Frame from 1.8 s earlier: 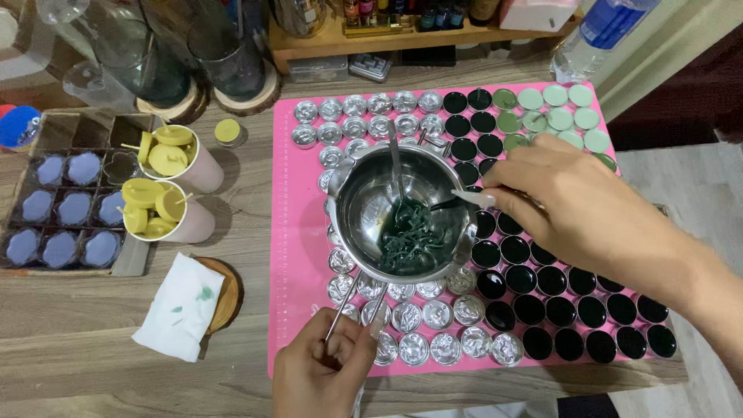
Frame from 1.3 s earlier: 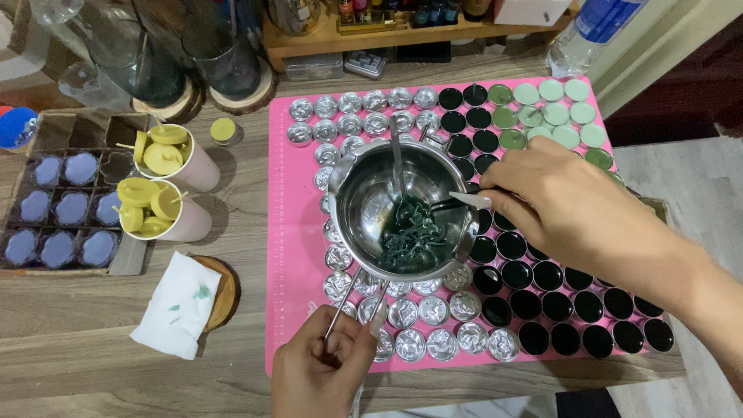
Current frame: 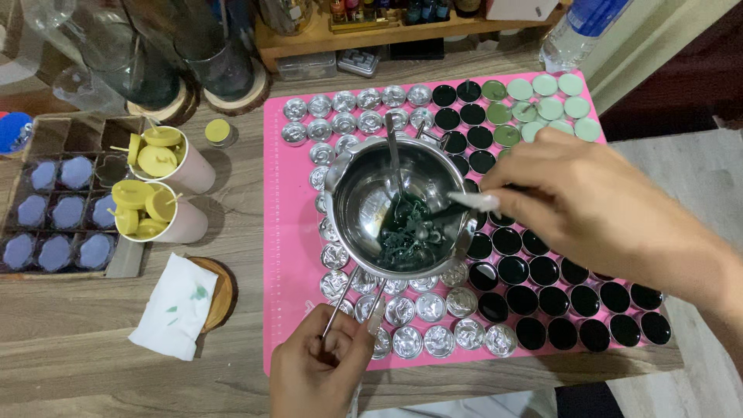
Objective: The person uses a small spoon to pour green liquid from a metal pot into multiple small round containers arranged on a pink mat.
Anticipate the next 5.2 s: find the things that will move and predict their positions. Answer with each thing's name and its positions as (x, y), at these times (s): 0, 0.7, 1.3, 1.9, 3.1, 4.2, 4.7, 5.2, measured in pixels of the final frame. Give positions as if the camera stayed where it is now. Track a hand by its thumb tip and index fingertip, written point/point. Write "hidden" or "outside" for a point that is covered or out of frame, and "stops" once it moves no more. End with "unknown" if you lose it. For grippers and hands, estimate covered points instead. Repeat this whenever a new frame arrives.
steel melting pot with wire handle: (398, 208) (376, 212) (377, 209) (383, 207) (392, 204) (381, 204) (385, 200) (393, 201)
black tweezers: (467, 206) (515, 87) (493, 84) (495, 127) (489, 143) (490, 99) (517, 87) (439, 194)
left hand: (369, 329)/(361, 335) (355, 316)/(339, 328) (358, 317)/(342, 326) (361, 322)/(348, 331) (368, 321)/(359, 329) (357, 318)/(349, 322) (364, 311)/(352, 321) (365, 320)/(356, 323)
right hand: (488, 205)/(490, 191) (514, 88)/(518, 87) (496, 89)/(500, 87) (506, 138)/(504, 128) (506, 147)/(513, 136) (500, 102)/(501, 94) (519, 95)/(524, 85) (449, 204)/(454, 193)

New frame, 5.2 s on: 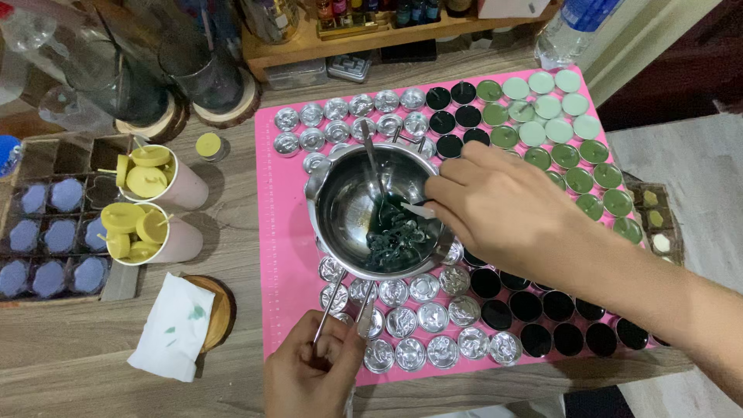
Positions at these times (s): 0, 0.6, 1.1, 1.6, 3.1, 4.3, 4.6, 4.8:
black tweezers: (423, 204) (423, 206) (422, 204) (465, 165) (461, 206) (424, 208) (451, 175) (520, 107)
right hand: (433, 214)/(437, 203) (431, 212)/(438, 205) (429, 211)/(434, 203) (479, 170)/(481, 162) (487, 207)/(485, 189) (440, 214)/(440, 201) (482, 179)/(481, 165) (550, 108)/(553, 95)

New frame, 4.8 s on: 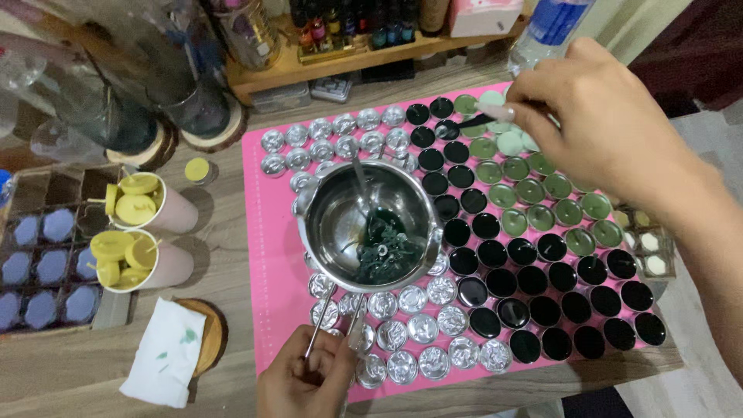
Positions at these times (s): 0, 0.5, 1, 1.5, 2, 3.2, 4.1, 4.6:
black tweezers: (490, 118) (476, 99) (473, 97) (442, 195) (403, 234) (475, 130) (457, 134) (404, 225)
right hand: (518, 118)/(520, 106) (488, 92)/(489, 85) (490, 86)/(497, 78) (460, 192)/(457, 176) (418, 239)/(417, 223) (497, 127)/(502, 116) (472, 129)/(478, 123) (417, 227)/(419, 211)

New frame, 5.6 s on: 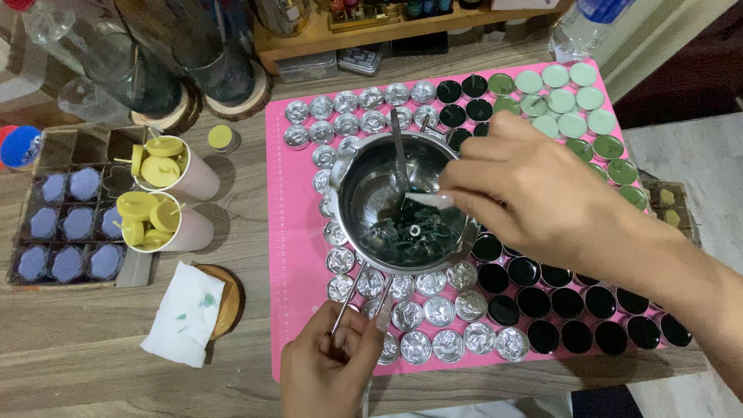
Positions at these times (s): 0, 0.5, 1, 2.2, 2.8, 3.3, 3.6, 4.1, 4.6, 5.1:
black tweezers: (432, 201) (543, 101) (534, 115) (440, 219) (441, 213) (439, 209) (459, 193) (461, 205) (447, 209) (440, 213)
right hand: (451, 203)/(450, 192) (571, 103)/(575, 93) (554, 114)/(556, 110) (451, 222)/(452, 205) (459, 214)/(461, 202) (456, 210)/(459, 200) (478, 199)/(479, 187) (480, 206)/(485, 195) (464, 210)/(463, 197) (454, 219)/(460, 208)

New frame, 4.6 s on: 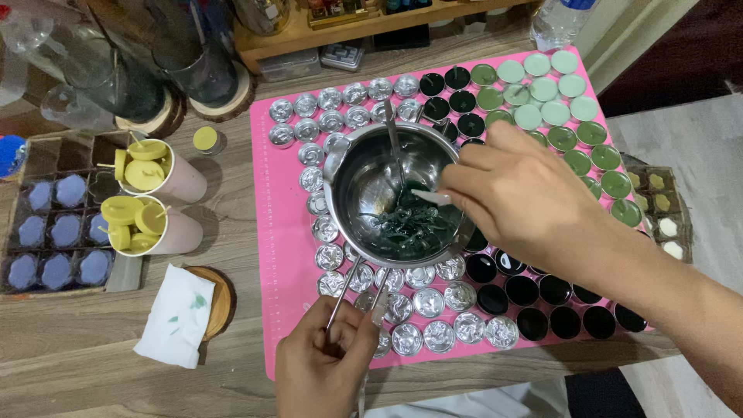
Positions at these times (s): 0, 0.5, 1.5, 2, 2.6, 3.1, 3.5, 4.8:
steel melting pot with wire handle: (397, 194) (396, 195) (367, 190) (367, 193) (383, 191) (385, 193) stops
black tweezers: (432, 201) (425, 205) (489, 152) (484, 151) (420, 205) (437, 188) (540, 125) (423, 199)
left hand: (375, 317)/(362, 326) (374, 321)/(364, 323) (353, 314)/(343, 323) (353, 315)/(346, 321) (367, 314)/(358, 325) (365, 315)/(358, 320) (362, 316)/(356, 320) (370, 313)/(360, 319)
right hand: (448, 201)/(448, 188) (439, 210)/(445, 199) (503, 153)/(507, 150) (500, 152)/(505, 148) (430, 206)/(436, 194) (463, 188)/(464, 183) (562, 125)/(570, 117) (432, 202)/(445, 193)

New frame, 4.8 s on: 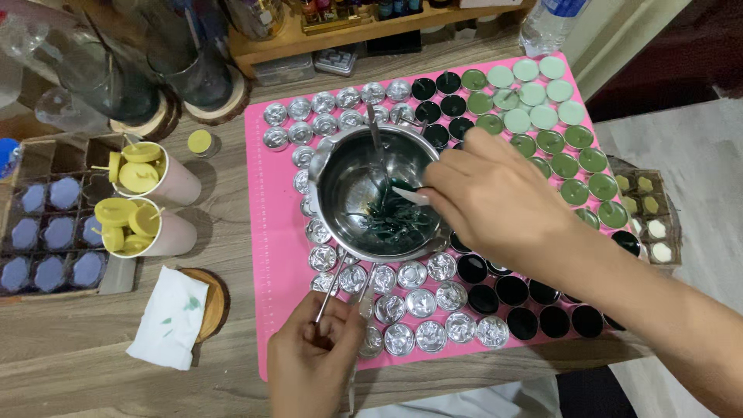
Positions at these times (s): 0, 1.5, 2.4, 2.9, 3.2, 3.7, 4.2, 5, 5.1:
steel melting pot with wire handle: (381, 193) (395, 196) (368, 198) (358, 190) (364, 190) (377, 193) stops
black tweezers: (412, 200) (406, 205) (511, 141) (489, 172) (485, 178) (439, 213) (409, 221) (416, 219) (425, 211)
left hand: (362, 312)/(352, 319) (371, 320)/(358, 325) (351, 316)/(344, 319) (342, 309)/(335, 319) (347, 309)/(342, 321) (355, 314)/(350, 320) stops
right hand: (421, 203)/(433, 193) (419, 206)/(432, 196) (539, 146)/(549, 136) (505, 170)/(506, 163) (499, 174)/(504, 166) (460, 211)/(470, 200) (425, 227)/(426, 214) (429, 221)/(435, 212) (440, 212)/(448, 204)

